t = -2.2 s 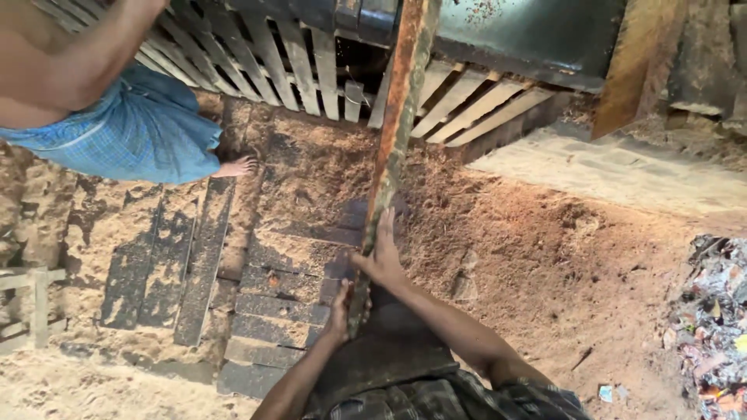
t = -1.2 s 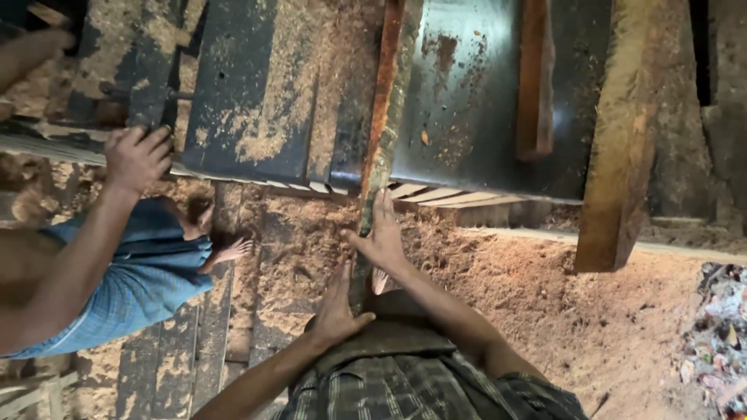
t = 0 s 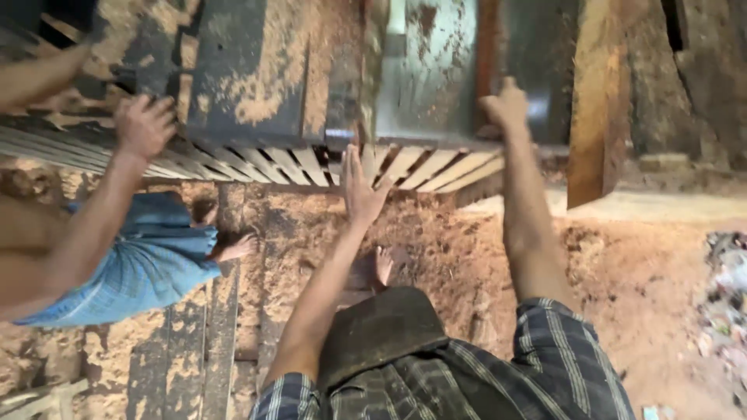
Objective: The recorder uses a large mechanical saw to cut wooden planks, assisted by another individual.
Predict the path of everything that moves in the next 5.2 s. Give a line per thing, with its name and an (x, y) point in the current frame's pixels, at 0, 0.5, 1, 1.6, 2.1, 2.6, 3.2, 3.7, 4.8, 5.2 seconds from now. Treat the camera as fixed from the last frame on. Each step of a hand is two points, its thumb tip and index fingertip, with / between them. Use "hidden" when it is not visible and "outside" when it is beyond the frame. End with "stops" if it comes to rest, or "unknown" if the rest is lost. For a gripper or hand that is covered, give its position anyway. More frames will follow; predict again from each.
narrow bark-edged plank: (372, 58) hidden hidden outside outside (504, 9) (418, 144) (373, 138) (351, 65) (377, 69)
reddish-brown wooden plank: (489, 58) (372, 180) (358, 125) (360, 57) (381, 32) (377, 15) hidden hidden hidden hidden
left hand: (394, 175)/(354, 143) (379, 323)/(367, 292) (364, 251)/(346, 219) (362, 163)/(354, 142) (366, 105)/(368, 85) (370, 154)/(356, 129) (393, 271)/(389, 263) (374, 287)/(371, 277) (363, 189)/(357, 177) (377, 220)/(354, 198)
right hand: (481, 105)/(502, 87) (359, 302)/(387, 255) (352, 204)/(365, 168) (361, 140)/(379, 114) (384, 107)/(387, 90) (500, 76)/(501, 71) (407, 224)/(413, 202) (351, 182)/(379, 158) (367, 74)/(392, 43) (585, 127)/(621, 116)

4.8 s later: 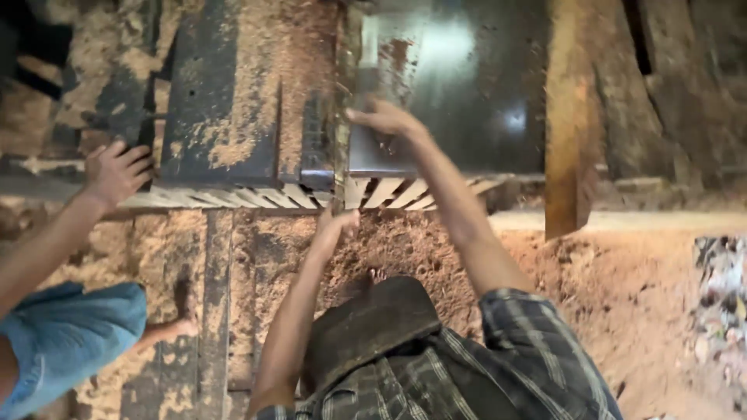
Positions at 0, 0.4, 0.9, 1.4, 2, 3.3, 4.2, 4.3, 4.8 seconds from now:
narrow bark-edged plank: (344, 99) (369, 103) hidden hidden hidden hidden hidden hidden hidden
thick orange-brown timber slab: (571, 117) (584, 125) (475, 206) (411, 294) (384, 370) (361, 367) (360, 301) (361, 295) (364, 271)
left hand: (356, 218)/(350, 206) (370, 247)/(347, 225) (405, 263)/(416, 263) (382, 389)/(404, 393) outside outside outside (341, 416)/outside (341, 390)/(367, 412)
right hand: (360, 108)/(384, 78) (569, 157)/(603, 147) (431, 249)/(469, 236) (405, 370)/(427, 345) outside/(383, 411) (358, 400)/(384, 354) (347, 350)/(386, 301) (347, 347)/(385, 297) (345, 319)/(385, 271)

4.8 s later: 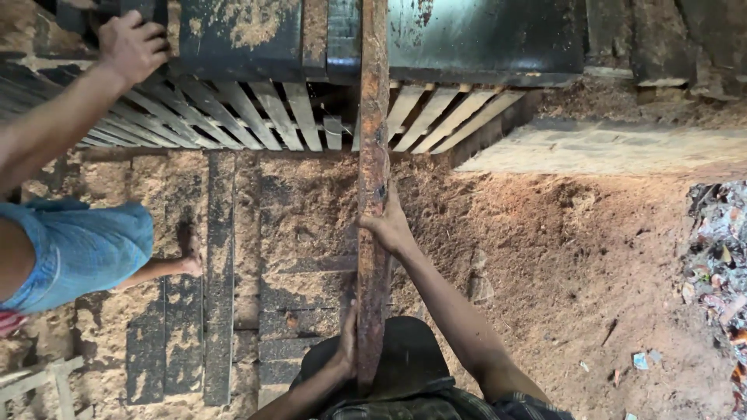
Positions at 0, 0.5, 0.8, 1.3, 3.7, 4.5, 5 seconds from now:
thick orange-brown timber slab: (373, 163) (376, 140) (378, 116) (380, 90) hidden hidden hidden
long dark weathered plank: hidden hidden hidden hidden outside (722, 62) (419, 122)
left hand: (352, 302)/(379, 322) (359, 271)/(385, 285) (362, 244)/(388, 261) (361, 220)/(389, 232) (420, 194)/(410, 167) (641, 147)/(639, 148) (297, 246)/(299, 242)
right hand: (355, 222)/(394, 177) (356, 189)/(386, 149) (361, 172)/(390, 133) (358, 156)/(403, 119) outside (657, 174)/(656, 175) (451, 243)/(457, 220)

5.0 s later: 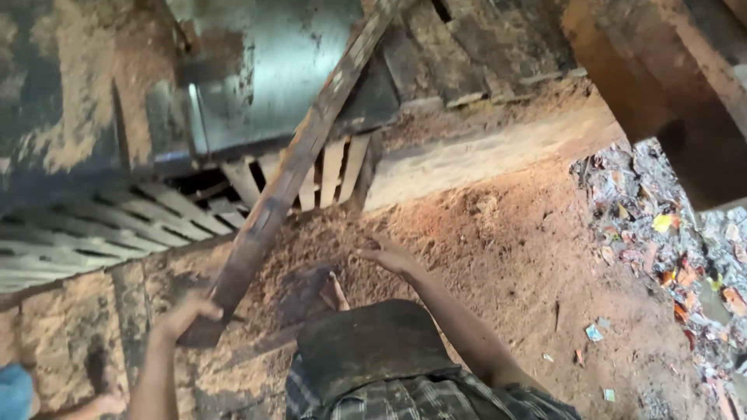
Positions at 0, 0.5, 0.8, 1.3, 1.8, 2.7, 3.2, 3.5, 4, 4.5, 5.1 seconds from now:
long dark weathered plank: (301, 157) (328, 265) (325, 305) (315, 382) (316, 408) (286, 333) (272, 302) (264, 288) (238, 256) (209, 213) (195, 170)
left hand: (217, 312)/(222, 308) outside/(308, 400) outside outside outside outside outside outside (294, 416)/(273, 386) (275, 356)/(228, 316) (234, 267)/(193, 229)
right hand: (359, 253)/(363, 232) (295, 285)/(336, 247) (318, 352)/(334, 297) outside/(328, 387) outside/(326, 374) (275, 380)/(295, 313) (260, 337)/(281, 275) (251, 315)/(271, 258) (219, 278)/(253, 234) (224, 311)/(242, 269) (195, 221)/(218, 190)

